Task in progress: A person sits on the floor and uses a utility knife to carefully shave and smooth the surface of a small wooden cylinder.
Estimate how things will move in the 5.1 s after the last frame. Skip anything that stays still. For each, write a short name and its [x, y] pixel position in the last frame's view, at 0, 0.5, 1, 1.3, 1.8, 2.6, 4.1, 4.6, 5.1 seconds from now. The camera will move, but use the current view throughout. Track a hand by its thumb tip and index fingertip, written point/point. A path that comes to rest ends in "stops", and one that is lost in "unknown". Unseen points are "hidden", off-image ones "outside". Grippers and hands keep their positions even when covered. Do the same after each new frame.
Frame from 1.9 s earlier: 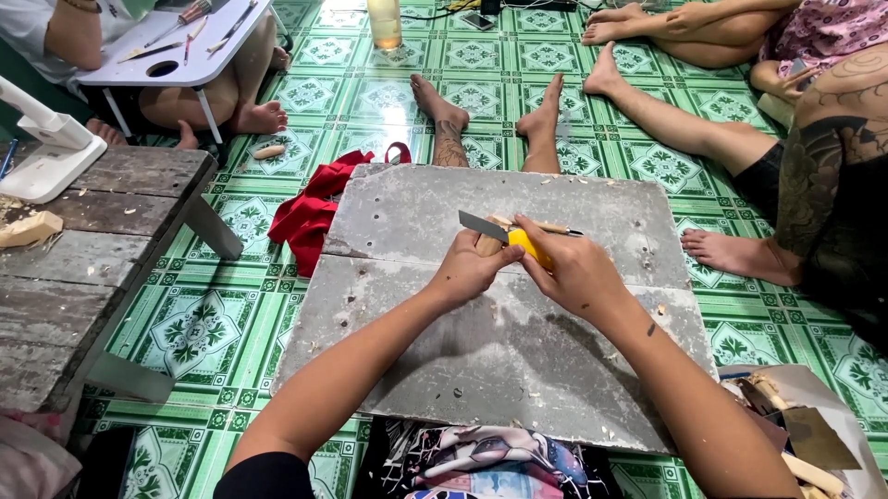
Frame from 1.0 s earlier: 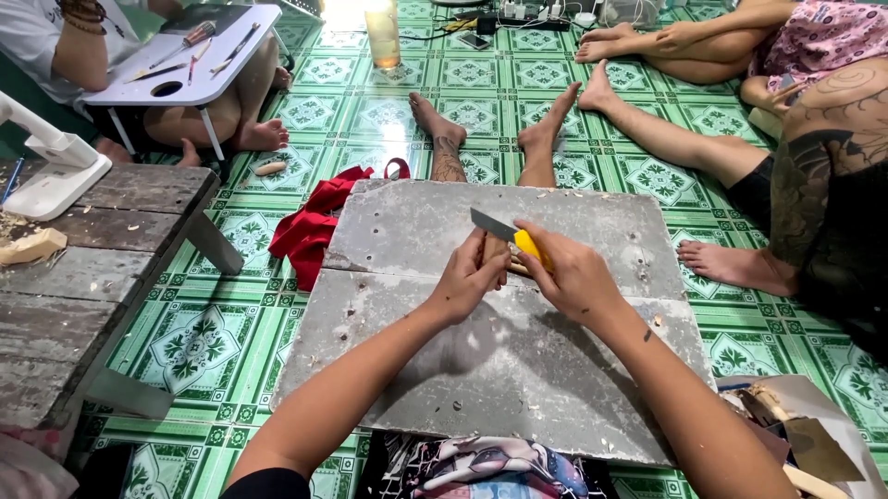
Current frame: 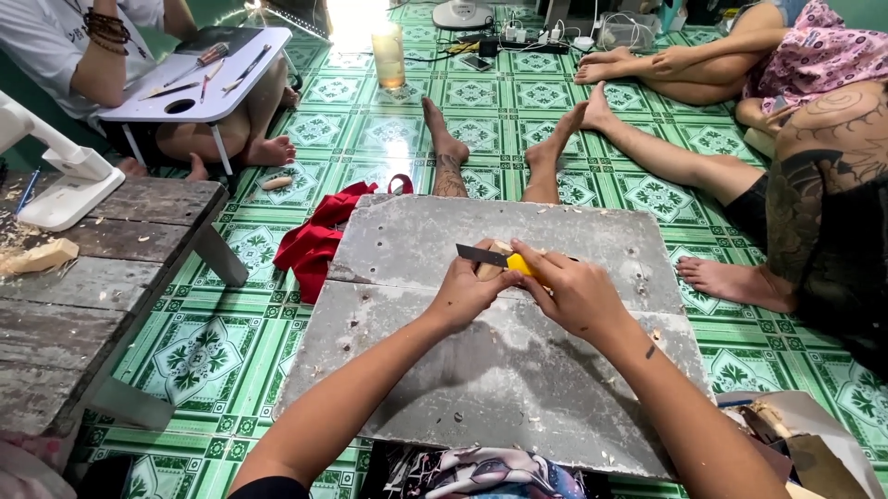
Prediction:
left hand: [525, 274]/[512, 266] [505, 270]/[501, 256] [518, 271]/[506, 269] [524, 269]/[502, 267] [521, 272]/[503, 248] [524, 264]/[497, 245] [517, 264]/[500, 267] [519, 271]/[505, 264] [522, 271]/[507, 268]

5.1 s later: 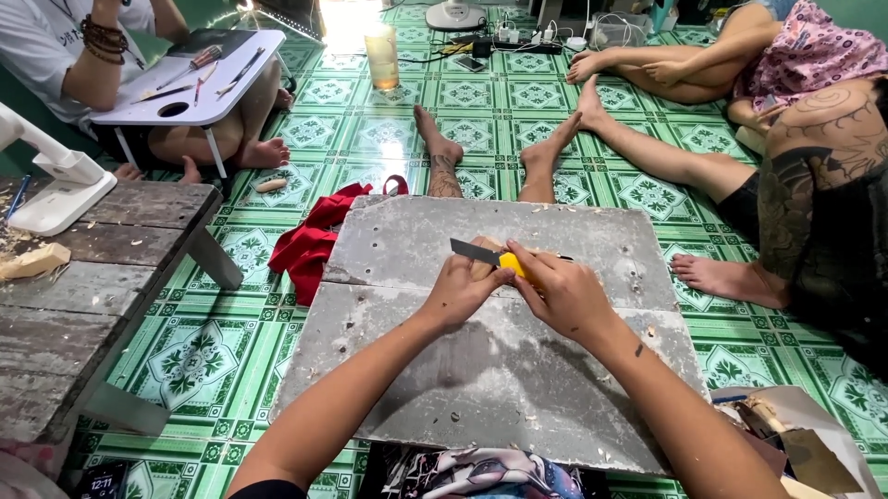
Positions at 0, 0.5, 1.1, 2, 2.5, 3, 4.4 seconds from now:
left hand: [517, 270]/[503, 267] [506, 252]/[487, 270] [518, 272]/[503, 270] [515, 272]/[497, 266] [518, 269]/[497, 269] [508, 254]/[485, 248] [513, 273]/[504, 245]

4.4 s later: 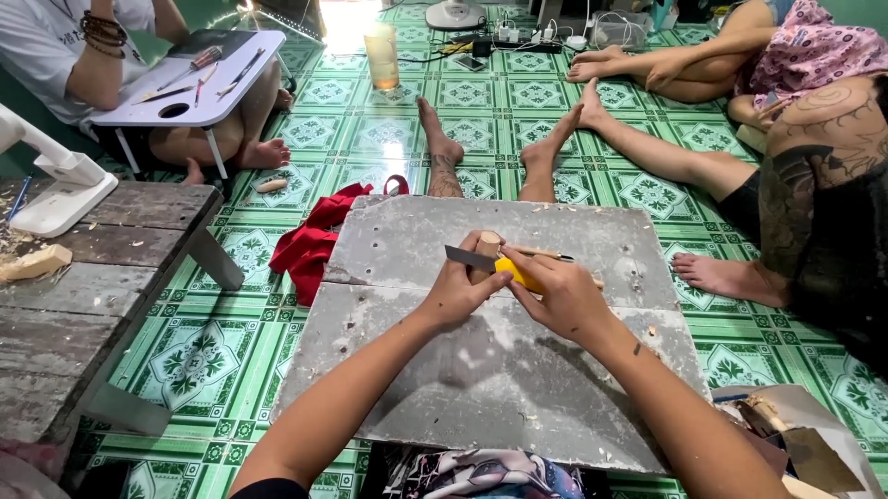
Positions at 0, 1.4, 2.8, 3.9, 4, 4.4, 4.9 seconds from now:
left hand: [513, 273]/[503, 245] [508, 273]/[501, 259] [514, 268]/[498, 260] [511, 272]/[497, 262] [516, 273]/[502, 255] [520, 265]/[495, 264] [515, 276]/[498, 270]

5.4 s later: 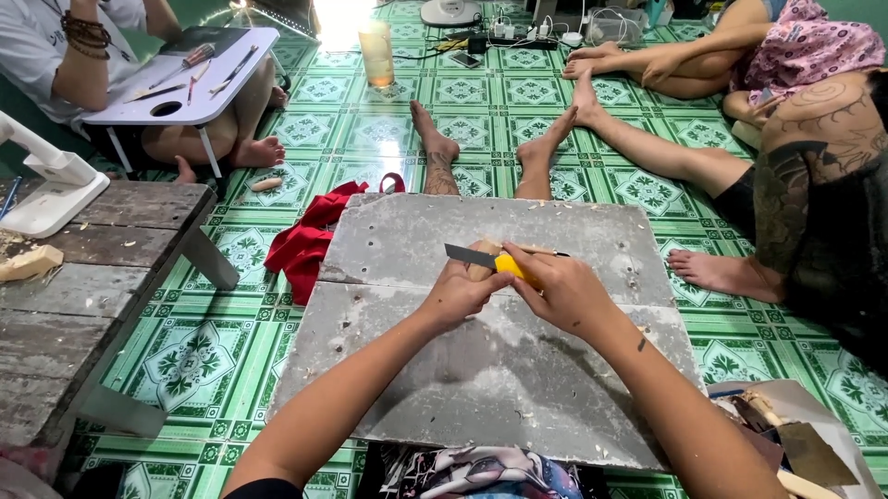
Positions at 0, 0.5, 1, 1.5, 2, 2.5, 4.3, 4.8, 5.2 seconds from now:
yellow-handled utility knife: [504, 263] [513, 250] [505, 259] [528, 238] [543, 271] [565, 250] stops
small wooden cylinder: [481, 261] [477, 257] [480, 258] [476, 253] [489, 295] [490, 259] stops
left hand: [514, 270]/[497, 266] [507, 262]/[492, 259] [517, 267]/[496, 265] [511, 255]/[486, 268] [505, 306]/[494, 278] [340, 332]/[317, 296] unknown
right hand: [514, 278]/[503, 241] [518, 269]/[515, 231] [512, 274]/[505, 244] [529, 253]/[529, 224] [553, 271]/[555, 257] [652, 344]/[652, 310] [700, 359]/[710, 326] [679, 314]/[675, 289] [669, 321]/[672, 301]

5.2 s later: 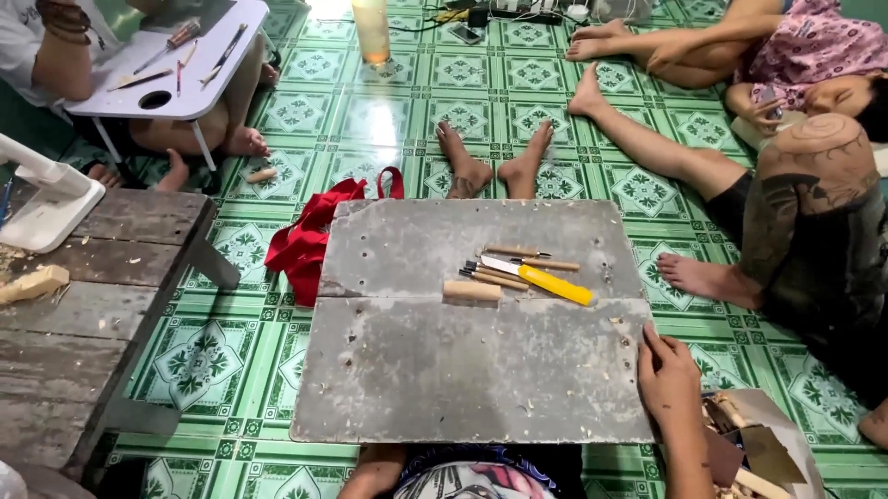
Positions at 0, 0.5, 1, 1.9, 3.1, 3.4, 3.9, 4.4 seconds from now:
yellow-handled utility knife: [538, 279] [538, 279] [538, 279] [532, 285] [524, 266] [524, 262] [494, 283] [494, 280]
small wooden cylinder: [472, 291] [472, 291] [472, 291] [481, 300] [452, 255] [453, 257] [437, 265] [438, 265]
right hand: [642, 349]/[646, 330] [634, 315]/[646, 297] [622, 338]/[648, 327] [558, 311]/[552, 294] [522, 265]/[520, 289] [525, 264]/[518, 287] [494, 289]/[502, 306] [497, 288]/[501, 306]

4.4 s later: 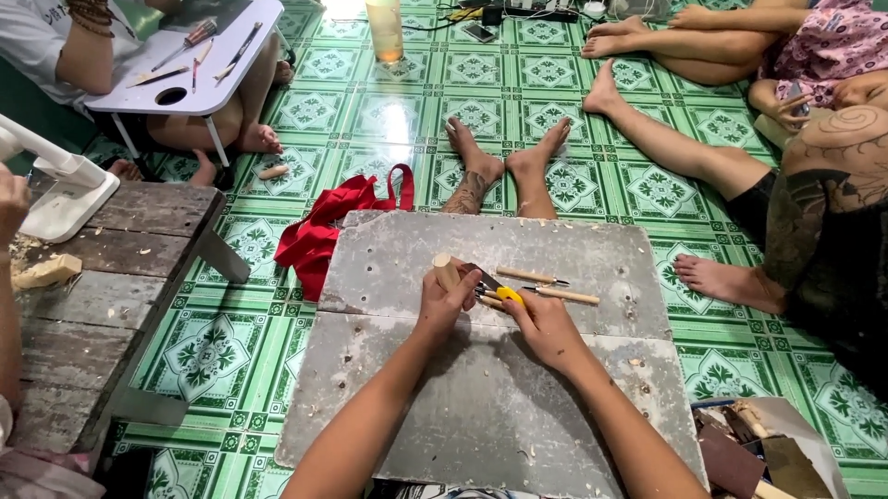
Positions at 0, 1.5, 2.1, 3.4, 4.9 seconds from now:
yellow-handled utility knife: [506, 294] [539, 288] [520, 292] [509, 297] [510, 293]
small wooden cylinder: [447, 274] [469, 286] [480, 290] stops
left hand: [476, 269]/[469, 275] [482, 297]/[486, 279] [496, 306]/[494, 292] [513, 306]/[501, 281] [513, 298]/[490, 294]
right hand: [510, 301]/[514, 319] [542, 300]/[536, 296] [525, 305]/[519, 288] [512, 314]/[502, 278] [514, 309]/[505, 277]

